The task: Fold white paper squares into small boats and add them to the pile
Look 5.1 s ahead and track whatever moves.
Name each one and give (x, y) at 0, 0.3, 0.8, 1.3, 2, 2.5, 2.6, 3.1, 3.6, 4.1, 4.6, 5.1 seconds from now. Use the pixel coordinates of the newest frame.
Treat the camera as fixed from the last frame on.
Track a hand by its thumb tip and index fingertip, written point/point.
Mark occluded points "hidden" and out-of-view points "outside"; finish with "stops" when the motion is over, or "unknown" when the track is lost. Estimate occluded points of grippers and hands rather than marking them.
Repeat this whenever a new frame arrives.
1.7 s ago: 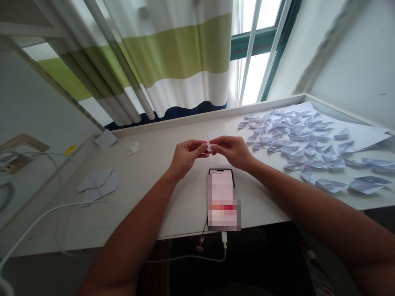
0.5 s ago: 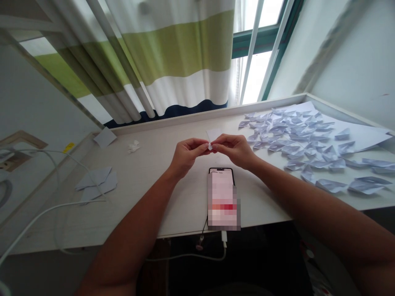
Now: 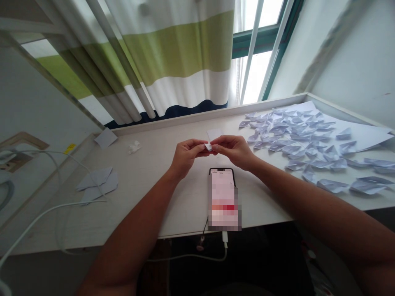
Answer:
left hand: (211, 144)/(209, 144) (210, 143)/(208, 144) (212, 142)/(207, 144) (216, 148)/(208, 147) (212, 143)/(212, 140) (213, 147)/(216, 145) (213, 147)/(217, 145) (212, 152)/(213, 146) (211, 149)/(214, 148) (211, 146)/(212, 143) (217, 149)/(212, 145) (214, 148)/(211, 150)

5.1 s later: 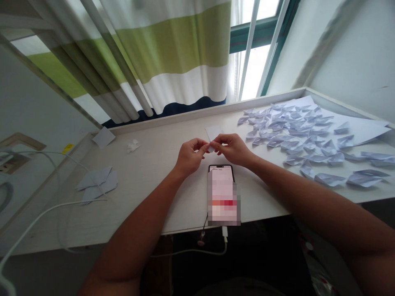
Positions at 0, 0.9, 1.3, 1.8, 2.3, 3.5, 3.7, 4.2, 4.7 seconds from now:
small white folded paper boat: (210, 148) (214, 141) (209, 141) (211, 143) (210, 141) (214, 145) (220, 140) (248, 118) (246, 117)
left hand: (213, 145)/(210, 147) (211, 146)/(207, 146) (209, 145)/(208, 144) (211, 145)/(209, 144) (213, 144)/(208, 139) (220, 144)/(212, 141) (225, 140)/(221, 133) (250, 125)/(245, 119) (241, 123)/(239, 120)
right hand: (206, 144)/(210, 149) (214, 132)/(216, 137) (211, 144)/(209, 144) (213, 145)/(211, 147) (210, 144)/(211, 139) (212, 146)/(210, 143) (217, 143)/(215, 135) (244, 126)/(250, 124) (249, 121)/(254, 120)

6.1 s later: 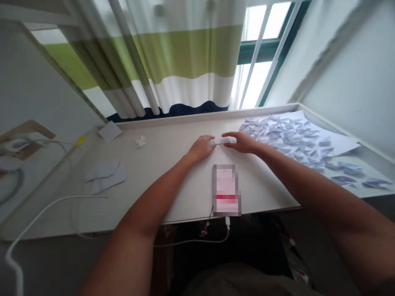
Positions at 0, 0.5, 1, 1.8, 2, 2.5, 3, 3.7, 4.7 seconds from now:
flat white paper sheet: (219, 138) (220, 145) (222, 154) (234, 149) stops
left hand: (213, 146)/(214, 138) (214, 147)/(215, 148) (213, 144)/(215, 142) (214, 138)/(215, 137) (212, 140)/(214, 140) (213, 142)/(213, 143) (208, 142)/(209, 145) (217, 146)/(218, 140) (216, 139)/(216, 138)
right hand: (224, 145)/(219, 138) (221, 147)/(217, 147) (222, 144)/(216, 146) (225, 138)/(219, 139) (223, 139)/(219, 138) (223, 141)/(219, 142) (222, 143)/(218, 143) (227, 135)/(224, 138) (225, 138)/(224, 138)

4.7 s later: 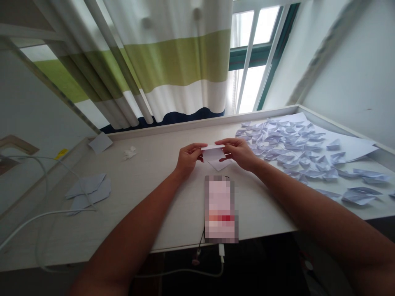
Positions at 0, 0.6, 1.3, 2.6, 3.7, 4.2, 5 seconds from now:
white paper square: (213, 153) (213, 156) (215, 153) (211, 153) (205, 152) (206, 153) (213, 154)
left hand: (206, 148)/(207, 146) (213, 154)/(210, 143) (214, 153)/(211, 157) (210, 151)/(206, 154) (206, 147)/(197, 147) (214, 153)/(210, 143) (212, 152)/(208, 151)
right hand: (216, 146)/(216, 146) (213, 155)/(213, 152) (215, 146)/(214, 150) (214, 147)/(223, 157) (212, 157)/(207, 157) (210, 155)/(213, 151) (219, 149)/(218, 151)

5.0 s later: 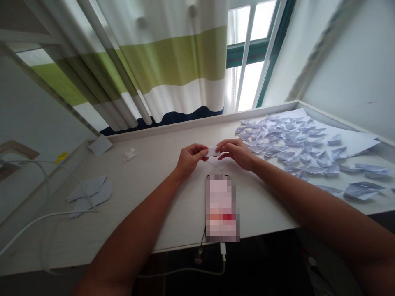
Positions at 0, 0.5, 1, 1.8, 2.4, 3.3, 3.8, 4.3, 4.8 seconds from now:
left hand: (211, 151)/(207, 150) (214, 155)/(211, 151) (215, 151)/(211, 156) (207, 143)/(203, 147) (212, 151)/(208, 147) (218, 156)/(215, 152) (218, 154)/(213, 153) (214, 150)/(211, 151) (212, 147)/(211, 149)
right hand: (218, 148)/(217, 150) (211, 155)/(214, 158) (210, 150)/(217, 157) (211, 158)/(207, 155) (213, 153)/(208, 149) (211, 153)/(212, 154) (210, 151)/(214, 154) (209, 152)/(213, 154) (208, 154)/(217, 159)

